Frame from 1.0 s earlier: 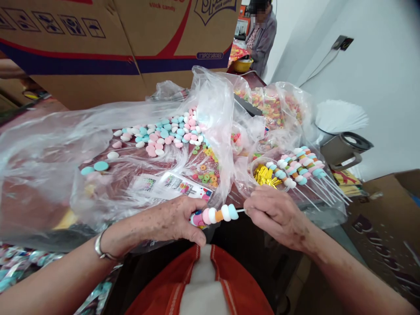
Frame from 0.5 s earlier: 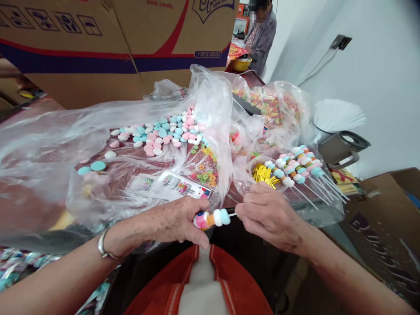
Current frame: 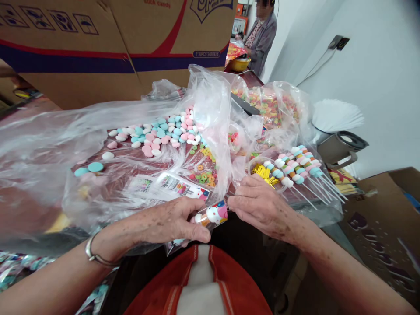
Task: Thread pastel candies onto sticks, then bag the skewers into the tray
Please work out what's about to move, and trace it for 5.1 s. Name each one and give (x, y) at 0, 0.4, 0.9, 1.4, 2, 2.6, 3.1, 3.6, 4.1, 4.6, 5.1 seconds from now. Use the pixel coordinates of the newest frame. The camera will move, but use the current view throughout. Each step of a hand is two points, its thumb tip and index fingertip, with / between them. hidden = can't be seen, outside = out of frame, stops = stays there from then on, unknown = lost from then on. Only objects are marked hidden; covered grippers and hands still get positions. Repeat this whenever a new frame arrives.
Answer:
pastel candy skewer: (199, 222) (194, 231) (200, 216) (204, 207) (189, 222) (194, 226) (199, 212) (197, 211) (197, 214) (203, 213) (198, 213)
clear printed candy wrapper: (195, 225) (192, 233) (199, 217) (202, 209) (187, 225) (192, 227) (198, 214) (195, 213) (196, 216) (202, 216) (197, 215)
gold twist tie: hidden hidden hidden hidden hidden hidden hidden hidden (273, 159) (224, 190) (212, 184)
left hand: (217, 240)/(206, 230) (224, 213)/(215, 224) (219, 190)/(210, 209) (210, 190)/(203, 206) (214, 204)/(214, 221) (220, 215)/(213, 225) (217, 196)/(206, 211) (216, 193)/(208, 204) (215, 190)/(210, 200) (218, 189)/(215, 200) (213, 183)/(208, 191)
right hand: (232, 207)/(232, 213) (229, 199)/(224, 191) (221, 189)/(222, 180) (212, 192)/(218, 193) (219, 194)/(215, 203) (221, 212)/(224, 216) (267, 175)/(266, 182) (264, 166)/(260, 170) (277, 153)/(271, 154) (221, 187)/(217, 192) (219, 190)/(214, 195)

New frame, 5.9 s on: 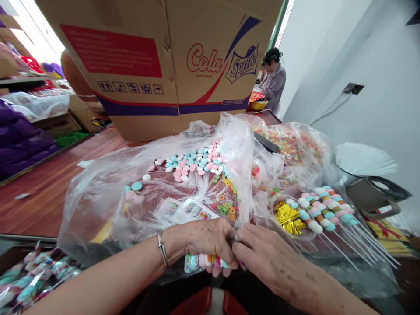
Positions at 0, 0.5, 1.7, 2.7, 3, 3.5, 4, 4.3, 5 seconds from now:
pastel candy skewer: (211, 261) (211, 259) (201, 216) hidden hidden hidden hidden hidden hidden
clear printed candy wrapper: (208, 261) (207, 259) (203, 206) hidden hidden hidden hidden hidden hidden
clear printed candy wrapper: (196, 211) (196, 211) (196, 211) (196, 211) (208, 223) (212, 224) (215, 222) (213, 233) (229, 220)
left hand: (234, 272)/(235, 272) (232, 259)/(232, 261) (214, 212)/(208, 201) (96, 287)/(96, 276) (210, 228)/(202, 222) (209, 213)/(205, 220) (225, 219)/(218, 200) (229, 224)/(219, 234) (232, 218)/(222, 238)
right hand: (240, 257)/(236, 262) (238, 240)/(235, 249) (203, 228)/(198, 241) (215, 260)/(214, 277) (226, 257)/(223, 273) (234, 247)/(226, 249) (235, 218)/(229, 219) (236, 219)/(235, 230) (266, 211)/(264, 224)

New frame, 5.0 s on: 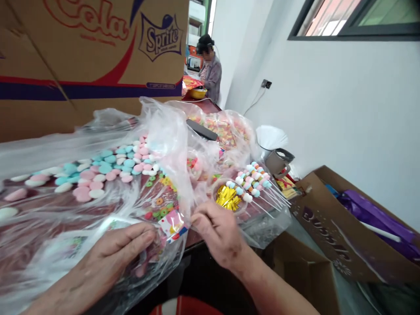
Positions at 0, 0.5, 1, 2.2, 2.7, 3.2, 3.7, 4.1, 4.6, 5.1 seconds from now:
clear printed candy wrapper: (152, 241) (158, 238) (143, 245) (130, 253) (138, 257) (141, 251) (138, 250) (128, 257) (125, 261) (132, 268)
pastel candy skewer: hidden hidden (228, 199) (201, 217) (199, 236) (195, 230) (200, 219) (200, 223) (190, 236) (178, 246)
left hand: (159, 235)/(151, 263) (158, 232)/(157, 242) (153, 234)/(146, 253) (140, 234)/(139, 259) (150, 240)/(141, 270) (147, 242)/(133, 270) (141, 244)/(133, 265) (140, 245)/(138, 270) (138, 242)/(141, 268) (154, 274)/(146, 284)
right hand: (194, 213)/(196, 226) (262, 202)/(260, 208) (265, 210)/(259, 205) (244, 214)/(231, 211) (245, 221)/(230, 221) (237, 221)/(228, 223) (239, 215)/(233, 219) (237, 219)/(232, 222) (235, 226)/(224, 226) (224, 223)/(217, 231)

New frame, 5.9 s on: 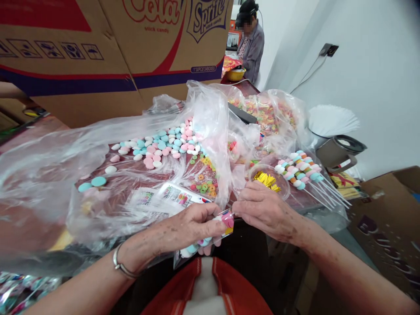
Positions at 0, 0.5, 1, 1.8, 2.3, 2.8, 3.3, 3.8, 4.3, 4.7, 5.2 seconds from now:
clear printed candy wrapper: (205, 235) (200, 231) (199, 225) (183, 243) (185, 245) (196, 220) (192, 215) (189, 209) (207, 221) (201, 223) (190, 237)
pastel candy skewer: (207, 236) (201, 228) (199, 223) (185, 241) (187, 244) (198, 218) (192, 214) (189, 206) (209, 219) (202, 220) (192, 236)
gold twist tie: hidden hidden hidden hidden hidden hidden hidden hidden (224, 192) (213, 193) (213, 195)
left hand: (233, 227)/(224, 235) (218, 197)/(218, 214) (210, 192)/(207, 206) (207, 225)/(211, 240) (213, 230)/(203, 248) (209, 204)/(206, 213) (205, 192)/(202, 195) (197, 186)/(193, 189) (224, 197)/(218, 203) (216, 195)/(210, 200) (215, 229)/(213, 226)
right hand: (237, 212)/(234, 218) (229, 192)/(220, 181) (206, 203)/(211, 209) (211, 214)/(208, 222) (217, 230)/(210, 224) (253, 182)/(248, 185) (269, 181)/(261, 184) (274, 177)/(265, 175) (225, 191)/(225, 200) (223, 199)/(220, 207) (218, 225)/(208, 225)

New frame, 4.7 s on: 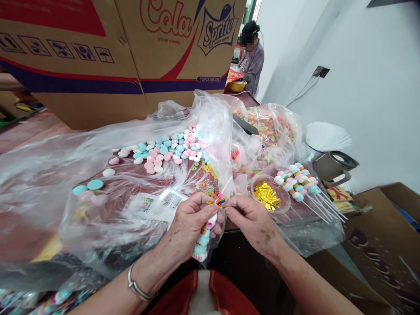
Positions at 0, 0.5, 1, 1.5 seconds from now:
clear printed candy wrapper: (205, 234) (193, 249) (191, 241) (188, 232)
pastel candy skewer: (207, 231) (195, 247) (193, 239) (190, 229)
left hand: (222, 205)/(215, 210) (220, 240)/(217, 237) (212, 216)/(220, 214) (165, 160)/(185, 173)
right hand: (227, 209)/(224, 218) (223, 237)/(212, 236) (226, 207)/(222, 212) (208, 214)/(203, 227)

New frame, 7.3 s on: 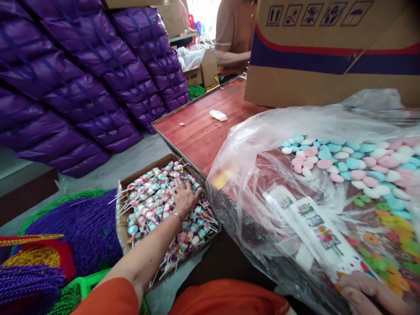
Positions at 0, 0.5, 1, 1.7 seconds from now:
clear printed candy wrapper: (323, 238) (323, 238) (326, 228) (408, 282)

